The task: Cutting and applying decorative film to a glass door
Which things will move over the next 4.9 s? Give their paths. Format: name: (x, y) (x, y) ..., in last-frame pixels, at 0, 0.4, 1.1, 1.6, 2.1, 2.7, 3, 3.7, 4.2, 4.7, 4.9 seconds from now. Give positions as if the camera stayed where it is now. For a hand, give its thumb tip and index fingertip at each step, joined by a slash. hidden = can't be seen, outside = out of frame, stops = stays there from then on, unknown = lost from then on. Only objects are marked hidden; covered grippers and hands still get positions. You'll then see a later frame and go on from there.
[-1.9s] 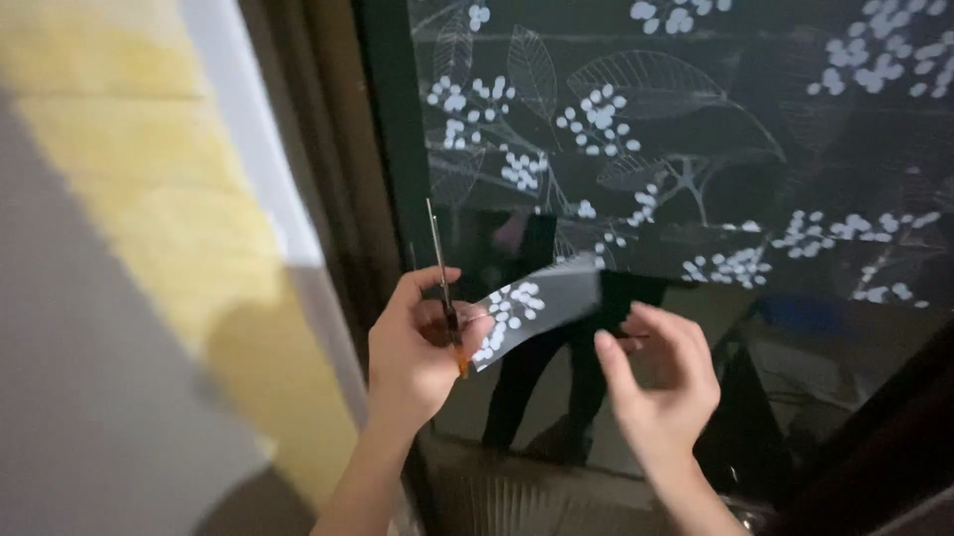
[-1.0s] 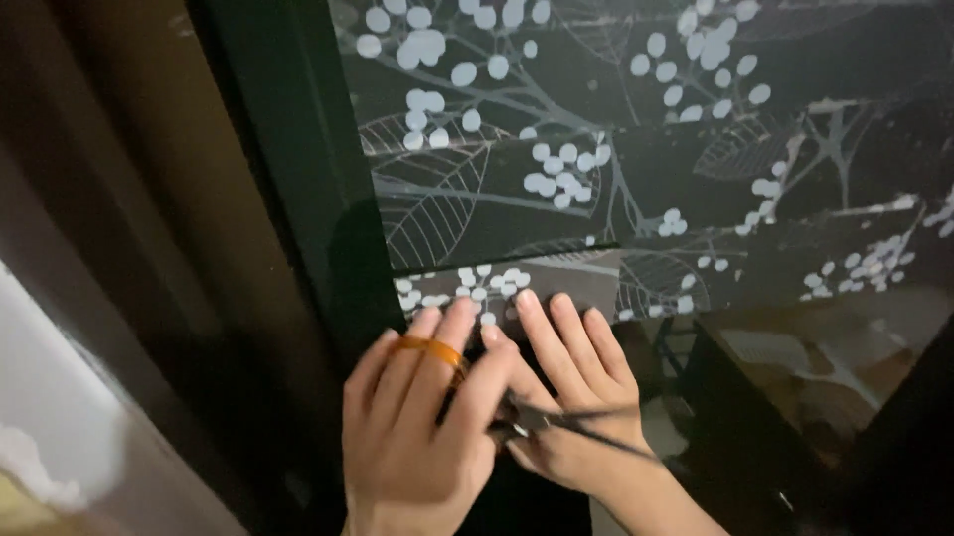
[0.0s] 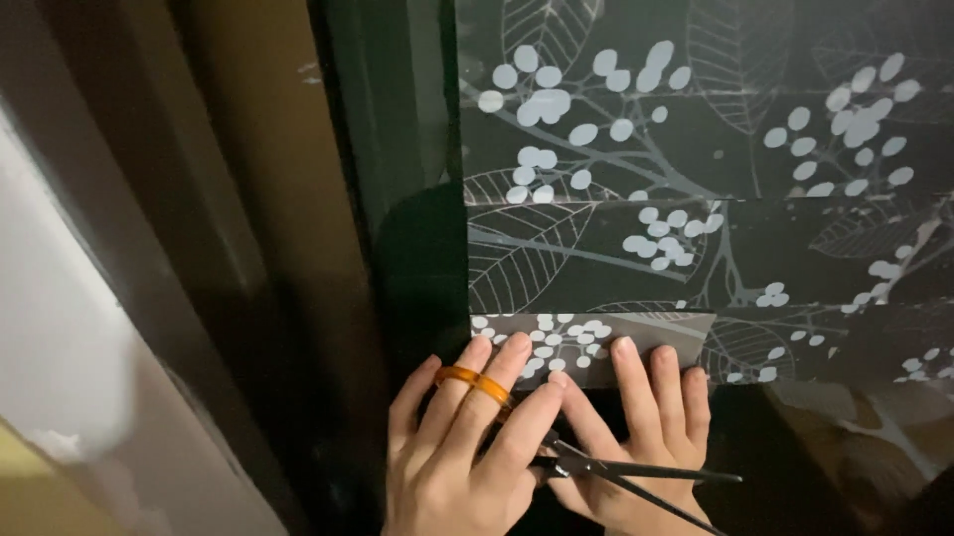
scissors with orange and black handles: (569, 463) (577, 464) (569, 463) (567, 467) (572, 467) (554, 512) outside (582, 519) (578, 500) (580, 500) (528, 529)
small strip of frosted floral film: (589, 348) (599, 349) (584, 348) (578, 348) (582, 344) (575, 366) (562, 378) (591, 366) (600, 347) (607, 348) (617, 346)
left hand: (536, 400)/(554, 390) (542, 430)/(556, 385) (538, 401)/(545, 397) (537, 415)/(516, 368) (540, 414)/(548, 386) (474, 450)/(537, 422) (538, 490)/(540, 460) (550, 448)/(586, 408) (566, 434)/(582, 400) (571, 437)/(586, 401) (529, 469)/(556, 442)
right hand: (541, 462)/(562, 375) (553, 476)/(569, 376) (592, 416)/(647, 348) (670, 408)/(711, 324) (618, 380)/(634, 359) (569, 380)/(600, 313) (572, 418)/(599, 428) (620, 408)/(614, 463) (587, 445)/(638, 349) (590, 436)/(657, 343) (581, 428)/(665, 338)

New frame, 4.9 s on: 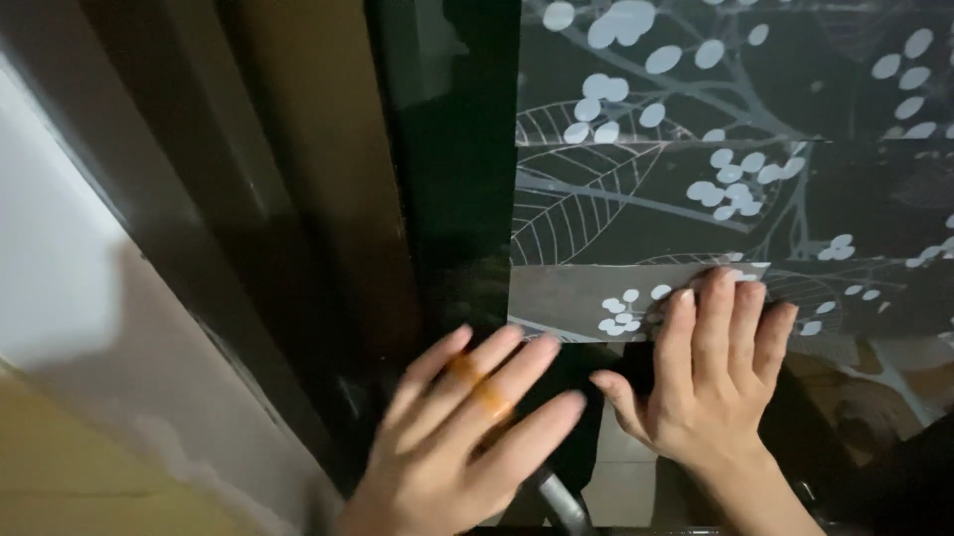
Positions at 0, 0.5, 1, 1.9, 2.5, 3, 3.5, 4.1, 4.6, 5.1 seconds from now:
scissors with orange and black handles: (547, 484) (536, 498) (572, 445) (600, 429) (592, 442) (496, 455) (491, 497) outside outside outside
small strip of frosted floral film: (634, 302) (636, 300) (621, 301) (605, 297) (612, 298) (602, 296) (649, 397) outside hidden outside
left hand: (548, 428)/(575, 400) (538, 438)/(547, 417) (548, 397)/(568, 363) (559, 377)/(580, 336) (562, 378)/(577, 347) (549, 426)/(504, 360) (535, 434)/(537, 457) outside unknown
right hand: (593, 382)/(684, 294) (595, 375)/(685, 291) (653, 361)/(731, 287) (647, 350)/(653, 325) (622, 351)/(606, 312) (616, 319)/(637, 288) (630, 404)/(648, 428) outside unknown

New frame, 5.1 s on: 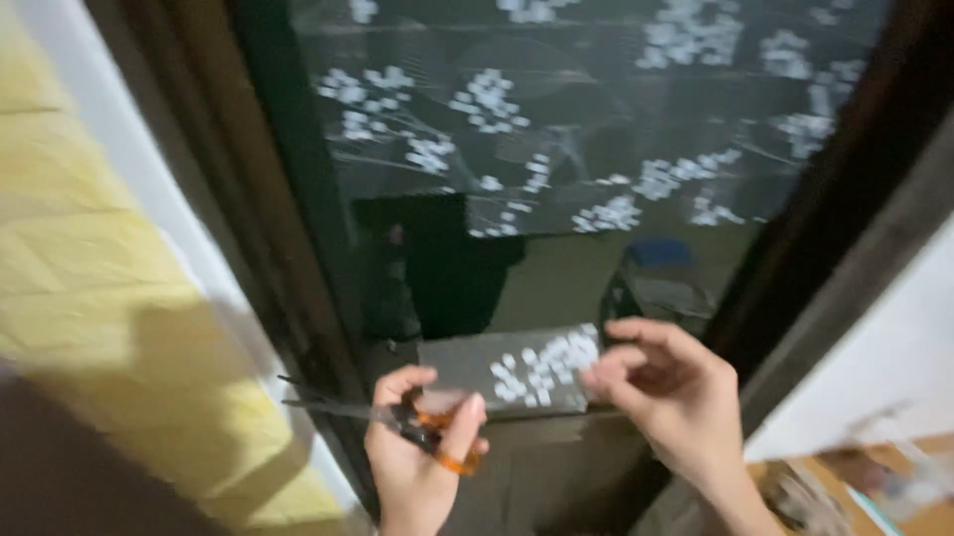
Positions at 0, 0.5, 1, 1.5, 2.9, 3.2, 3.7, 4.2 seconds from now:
scissors with orange and black handles: (388, 417) (340, 261) (351, 252) (378, 302) (412, 311) (408, 305) (413, 312) (416, 302)
small strip of frosted floral film: (510, 374) (409, 223) (418, 220) (422, 224) (426, 234) stops
left hand: (475, 400)/(435, 377) (384, 249)/(356, 236) (386, 236)/(353, 228) (392, 256)/(390, 261) (411, 284)/(400, 264) (409, 281)/(402, 258) (410, 295)/(401, 259) (389, 288)/(404, 252)
right hand: (593, 378)/(610, 340) (460, 231)/(462, 236) (480, 223)/(459, 221) (470, 228)/(451, 224) (466, 241)/(470, 232) (467, 255)/(473, 239) (480, 258)/(481, 241) (463, 265)/(461, 247)

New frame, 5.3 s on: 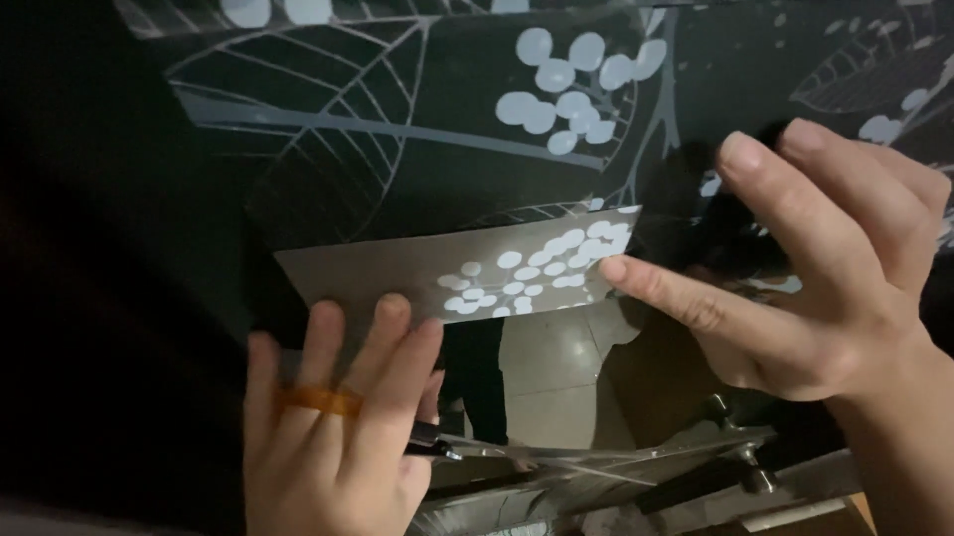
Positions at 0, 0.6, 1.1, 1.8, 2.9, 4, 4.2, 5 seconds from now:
scissors with orange and black handles: (465, 447) (441, 455) (419, 469) (354, 492) outside outside outside outside
small strip of frosted floral film: (465, 272) (441, 273) (500, 278) (510, 272) (634, 399) hidden hidden hidden
left hand: (441, 400)/(425, 333) (416, 464)/(412, 321) (422, 395)/(343, 324) (309, 359)/(273, 308) (464, 534)/(452, 449) outside outside outside
right hand: (626, 301)/(618, 264) (600, 287)/(597, 244) (631, 295)/(633, 282) (638, 293)/(632, 293) (605, 467)/(633, 500) outside outside unknown

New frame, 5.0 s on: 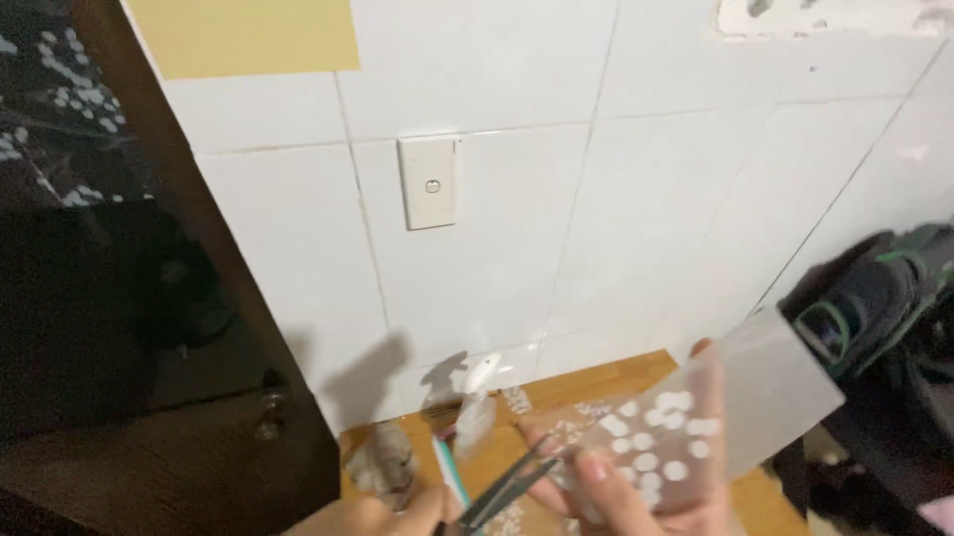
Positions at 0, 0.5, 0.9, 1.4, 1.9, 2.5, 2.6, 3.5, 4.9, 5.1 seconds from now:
scissors with orange and black handles: (484, 509) (387, 456) (400, 494) (434, 498) (445, 512) (445, 516) (445, 517) (413, 506) (418, 433) (445, 433)
small strip of frosted floral film: (701, 417) (591, 381) (561, 360) (595, 356) (614, 368) (614, 376) (613, 376) (572, 365) (549, 299) (567, 294)
left hand: (439, 535)/(439, 525) (395, 525)/(421, 447) outside/(372, 517) outside/(392, 524) outside outside outside outside (403, 470)/(371, 456) (416, 472)/(401, 440)
right hand: (580, 458)/(706, 357) (527, 404)/(615, 325) (495, 407)/(560, 312) (538, 409)/(597, 315) (557, 420)/(619, 320) (558, 431)/(622, 326) (557, 430)/(621, 328) (509, 421)/(578, 320) (495, 349)/(564, 260) (513, 342)/(577, 255)

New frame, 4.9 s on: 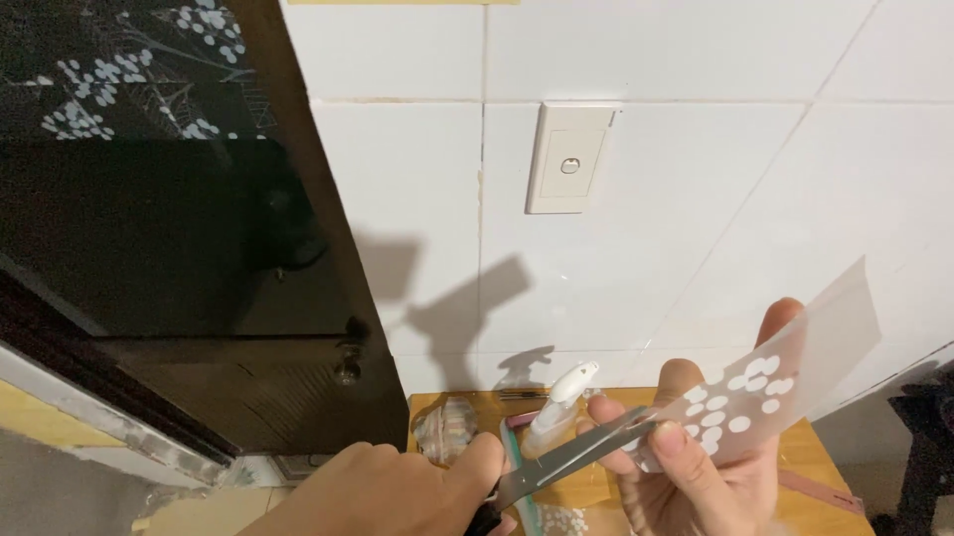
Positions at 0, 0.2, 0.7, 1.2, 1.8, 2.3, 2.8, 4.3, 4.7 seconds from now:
scissors with orange and black handles: (525, 481) (551, 479) (633, 522) outside outside outside outside (694, 516) (689, 512)
small strip of frosted floral film: (757, 375) (783, 371) (860, 407) outside outside (821, 488) (786, 524) (774, 475) (772, 473)
left hand: (505, 526)/(466, 490) (514, 521)/(497, 471) outside outside outside outside outside outside/(674, 529) outside/(667, 531)
right hand: (666, 430)/(780, 316) (691, 423)/(799, 311) (785, 469)/(852, 351) outside/(916, 512) outside/(911, 518) outside/(795, 456) outside/(767, 484) (740, 505)/(764, 437) (737, 504)/(760, 443)

